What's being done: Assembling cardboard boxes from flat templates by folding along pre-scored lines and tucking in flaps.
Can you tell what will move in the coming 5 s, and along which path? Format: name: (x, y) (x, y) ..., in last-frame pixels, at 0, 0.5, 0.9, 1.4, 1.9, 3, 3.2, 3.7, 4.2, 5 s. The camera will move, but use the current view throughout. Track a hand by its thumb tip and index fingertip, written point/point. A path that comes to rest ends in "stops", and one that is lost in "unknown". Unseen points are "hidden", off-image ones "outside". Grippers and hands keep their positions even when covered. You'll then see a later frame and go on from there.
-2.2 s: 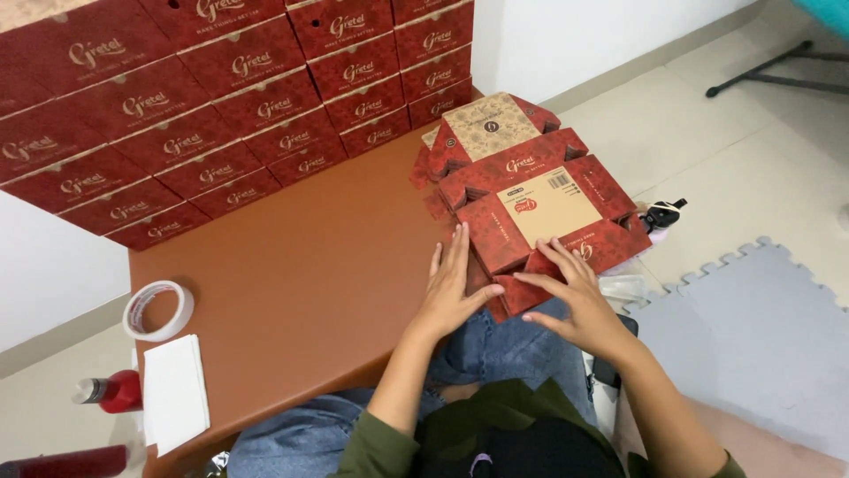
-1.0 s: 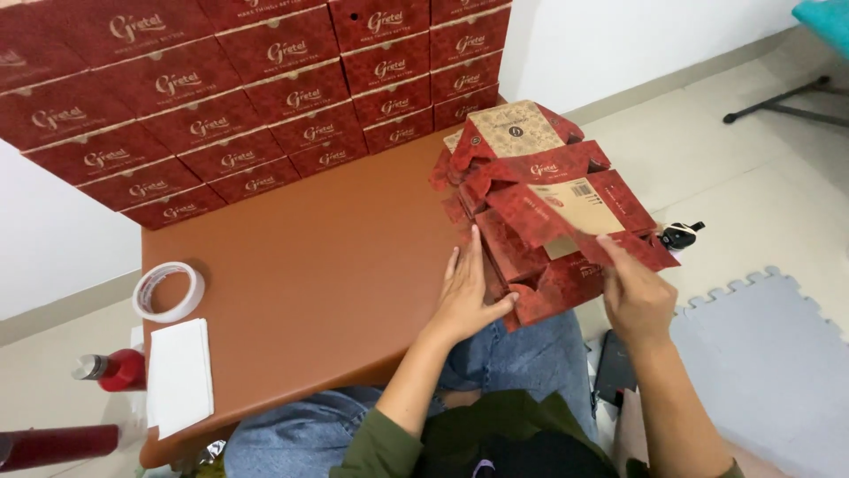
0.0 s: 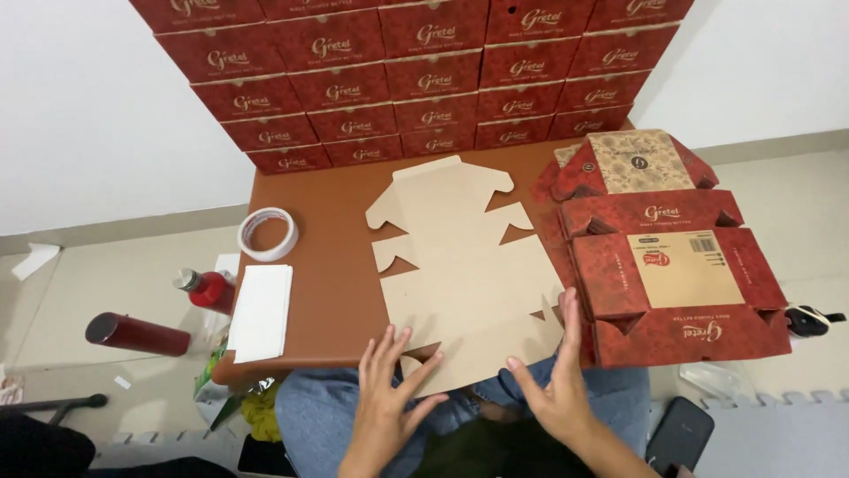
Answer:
red cardboard box template: (464, 272) (454, 251) (457, 251) (460, 251) (462, 252) (455, 303) (451, 290) (451, 291) (450, 289) (446, 282)
left hand: (447, 395)/(441, 354) (419, 315)/(409, 302) (417, 307)/(412, 293) (400, 305)/(409, 290) (402, 309)/(414, 296) (387, 369)/(393, 358) (387, 322)/(373, 319) (379, 303)/(370, 289) (384, 305)/(368, 305) (436, 235)/(414, 203)
right hand: (511, 363)/(563, 301) (505, 303)/(524, 302) (478, 318)/(487, 278) (446, 346)/(451, 295) (441, 336)/(451, 286) (550, 357)/(533, 332) (525, 308)/(549, 265) (443, 316)/(450, 273) (457, 310)/(459, 266) (463, 346)/(487, 301)

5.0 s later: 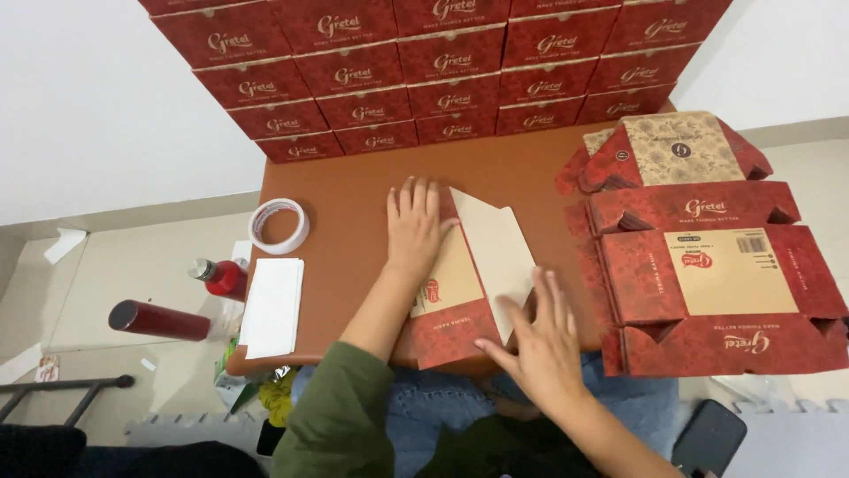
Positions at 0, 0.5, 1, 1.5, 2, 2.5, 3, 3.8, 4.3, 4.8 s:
red cardboard box template: (464, 272) (454, 265) (451, 265) (450, 263) (442, 266) (437, 266) (437, 265) (439, 267) (433, 253) (457, 242)
left hand: (455, 219)/(431, 185) (478, 297)/(467, 254) (473, 295)/(470, 255) (498, 309)/(482, 293) (396, 290)/(384, 267) (399, 289)/(399, 255) (397, 296)/(415, 264) (382, 287)/(370, 243) (427, 329)/(422, 294) (449, 323)/(429, 276)
right hand: (479, 343)/(507, 295) (481, 298)/(508, 248) (496, 278)/(509, 240) (525, 281)/(528, 264) (516, 269)/(525, 246) (436, 271)/(449, 227) (432, 232)/(452, 193) (435, 326)/(452, 271) (517, 219)/(514, 191) (533, 300)/(506, 269)

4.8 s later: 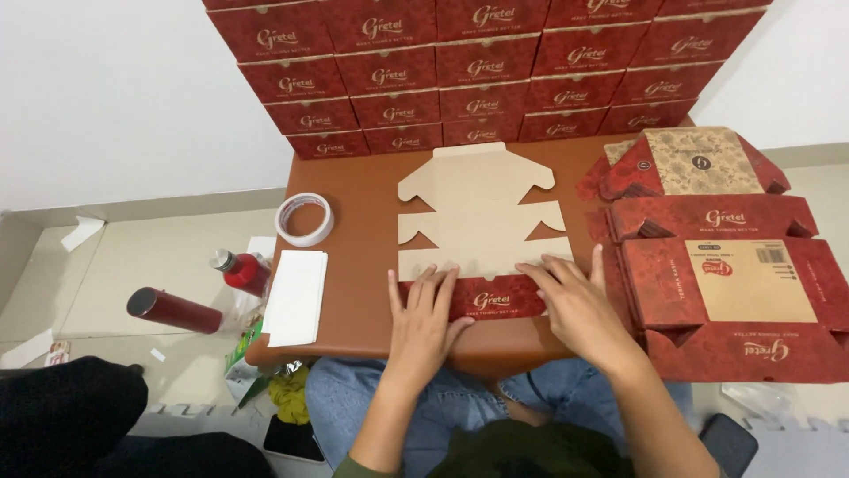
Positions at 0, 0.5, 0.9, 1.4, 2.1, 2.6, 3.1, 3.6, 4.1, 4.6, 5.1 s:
red cardboard box template: (480, 239) (486, 258) (496, 259) (493, 256) (478, 257) (479, 253) (474, 254) (471, 253) (472, 247) (469, 258) (467, 261)
left hand: (471, 316)/(453, 269) (469, 367)/(472, 349) (498, 376)/(502, 329) (529, 335)/(509, 325) (529, 339)/(512, 292) (529, 337)/(511, 291) (528, 337)/(510, 292) (527, 336)/(509, 292) (526, 332)/(510, 291) (518, 329)/(499, 287) (421, 355)/(386, 355)
right hand: (551, 298)/(526, 267) (554, 362)/(543, 351) (551, 370)/(543, 351) (555, 340)/(572, 316) (535, 282)/(529, 264) (516, 260)/(522, 227) (505, 208)/(518, 195) (495, 204)/(494, 176) (478, 184)/(497, 157) (529, 349)/(530, 297) (527, 381)/(534, 323)

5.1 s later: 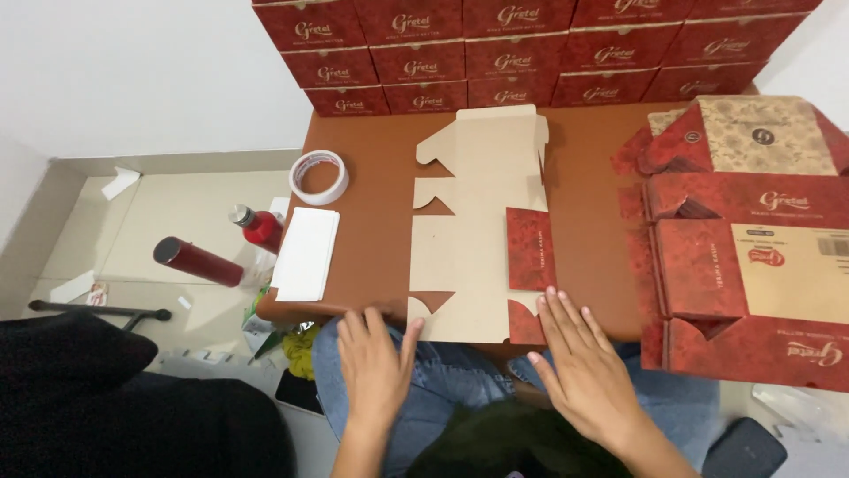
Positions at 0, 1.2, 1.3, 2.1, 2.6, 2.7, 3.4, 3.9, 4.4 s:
red cardboard box template: (480, 228) (480, 226) (479, 226) (495, 225) stops
left hand: (425, 320)/(391, 317) (447, 307)/(398, 263) (448, 305)/(400, 262) (456, 321)/(453, 277) (463, 257)/(466, 223) (467, 247)/(464, 217) (485, 250)/(450, 199) (482, 219)/(463, 190) (481, 208)/(463, 173)
right hand: (532, 357)/(545, 298) (490, 336)/(486, 284) (490, 336)/(485, 284) (488, 335)/(490, 279) stops

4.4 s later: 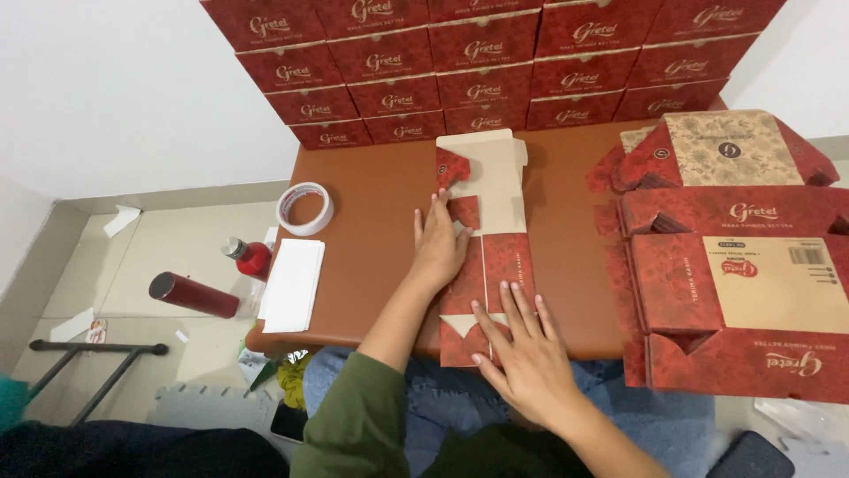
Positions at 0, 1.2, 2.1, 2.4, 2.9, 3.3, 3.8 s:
red cardboard box template: (483, 246) (470, 242) (464, 245) (460, 245) (457, 245) (450, 247) (482, 239)
left hand: (466, 232)/(446, 199) (387, 247)/(372, 244) (500, 269)/(505, 269) (497, 270)/(507, 269) (500, 280)/(504, 281) (521, 291)/(522, 288) (434, 296)/(448, 293)
right hand: (477, 355)/(477, 301) (597, 322)/(633, 266) (564, 290)/(556, 285) (548, 287)/(538, 284) (534, 289)/(525, 290) (564, 279)/(541, 270) (602, 321)/(594, 307)

